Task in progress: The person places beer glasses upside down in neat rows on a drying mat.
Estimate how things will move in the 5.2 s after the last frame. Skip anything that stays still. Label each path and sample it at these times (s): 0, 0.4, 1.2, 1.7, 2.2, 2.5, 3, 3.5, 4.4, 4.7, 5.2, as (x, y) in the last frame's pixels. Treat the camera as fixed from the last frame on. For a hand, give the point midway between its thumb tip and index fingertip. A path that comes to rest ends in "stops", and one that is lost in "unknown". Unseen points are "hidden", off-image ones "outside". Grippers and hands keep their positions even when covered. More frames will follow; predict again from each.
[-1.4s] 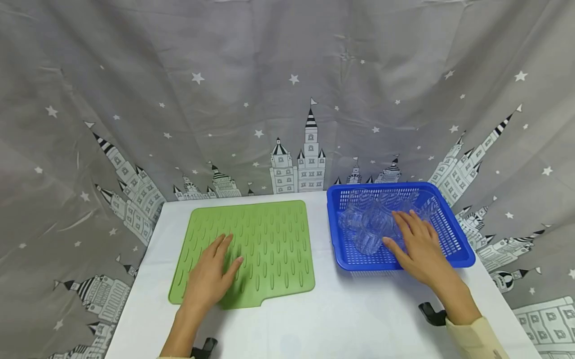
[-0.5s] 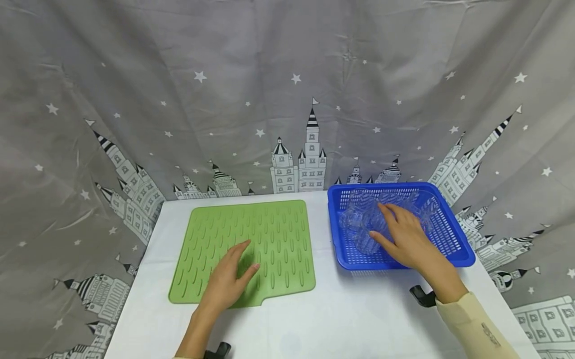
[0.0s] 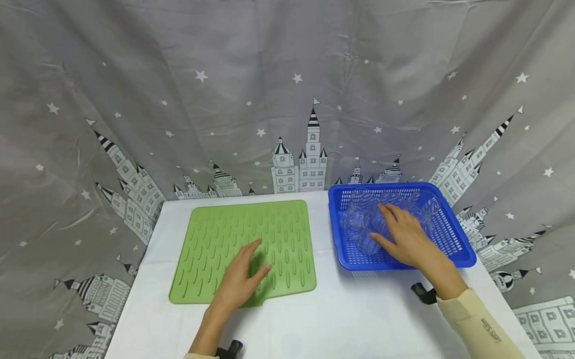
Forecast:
clear glass beer mug: (374, 233) (374, 233) (374, 233) (372, 234) (371, 227) (368, 224) (359, 221) (345, 221) (323, 228) (318, 232) (311, 240)
right hand: (364, 219) (362, 221) (361, 224) (361, 224) (358, 219) (356, 216) (350, 214) (336, 212) (312, 222) (306, 227) (296, 234)

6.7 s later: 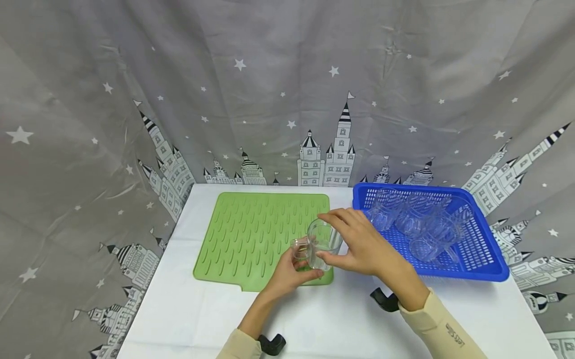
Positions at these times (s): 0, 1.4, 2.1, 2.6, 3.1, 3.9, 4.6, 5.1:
clear glass beer mug: (322, 243) (321, 243) (316, 242) (317, 242) (317, 240) (314, 241) (290, 256) (290, 256)
left hand: (307, 254) (307, 255) (296, 251) (294, 249) (290, 247) (287, 246) (283, 244) (282, 243)
right hand: (308, 235) (308, 234) (313, 231) (322, 230) stops

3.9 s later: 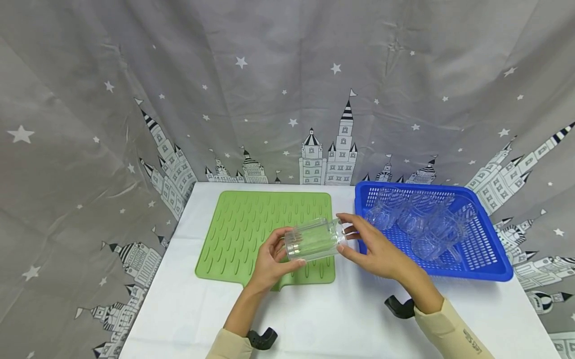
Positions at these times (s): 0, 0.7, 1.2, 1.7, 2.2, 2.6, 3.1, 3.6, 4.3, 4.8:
clear glass beer mug: (315, 240) (292, 255) (291, 255) (289, 255) (283, 251) (273, 249) (263, 244) (257, 237) (253, 232) (252, 225)
left hand: (288, 245) (285, 243) (284, 242) (283, 242) (276, 239) (267, 236) (255, 230) (249, 222) (246, 217) (244, 210)
right hand: (326, 231) (326, 231) (328, 230) (335, 228) (354, 224) (366, 223) (386, 224) (405, 223) (412, 226) (411, 227)

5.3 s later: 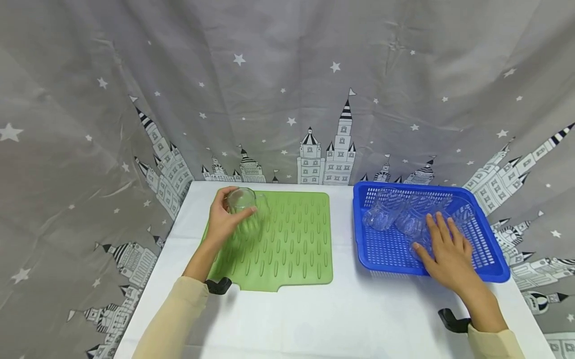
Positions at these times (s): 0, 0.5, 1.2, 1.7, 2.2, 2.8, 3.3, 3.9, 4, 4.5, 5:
clear glass beer mug: (244, 211) (239, 204) (234, 195) stops
left hand: (235, 198) (230, 190) (224, 182) (225, 180) (224, 179) (223, 179) (220, 188) (209, 212) (209, 216) (215, 235) (221, 243)

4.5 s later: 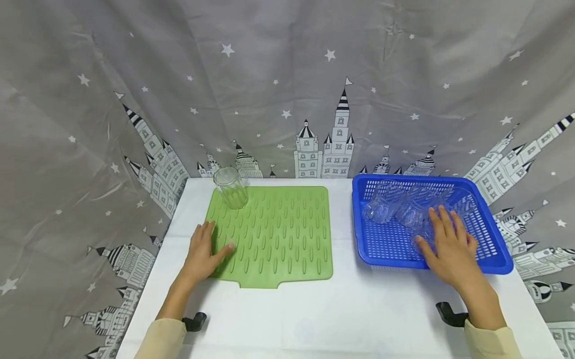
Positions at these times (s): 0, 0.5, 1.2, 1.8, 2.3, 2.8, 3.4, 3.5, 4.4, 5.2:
clear glass beer mug: (432, 234) (432, 234) (432, 234) (431, 234) (425, 231) (422, 230) (416, 228) (415, 227) (400, 222) (376, 218)
left hand: (212, 233) (218, 242) stops
right hand: (412, 222) (419, 220) (417, 223) (418, 224) (416, 222) (415, 219) (408, 217) (408, 217) (397, 211) (372, 206)

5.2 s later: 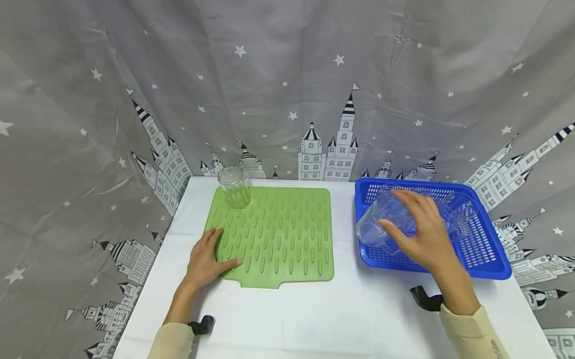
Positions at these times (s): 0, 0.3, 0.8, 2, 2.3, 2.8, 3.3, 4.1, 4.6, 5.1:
clear glass beer mug: (380, 220) (369, 219) (356, 219) (331, 224) (324, 225) (316, 230) (309, 235) (302, 240) stops
left hand: (221, 243) (220, 243) (220, 243) (217, 243) (222, 242) (243, 242) (265, 247) (281, 246) (286, 250) (287, 251)
right hand: (376, 208) (364, 206) (350, 207) (317, 213) (311, 215) (302, 219) (295, 224) (288, 229) stops

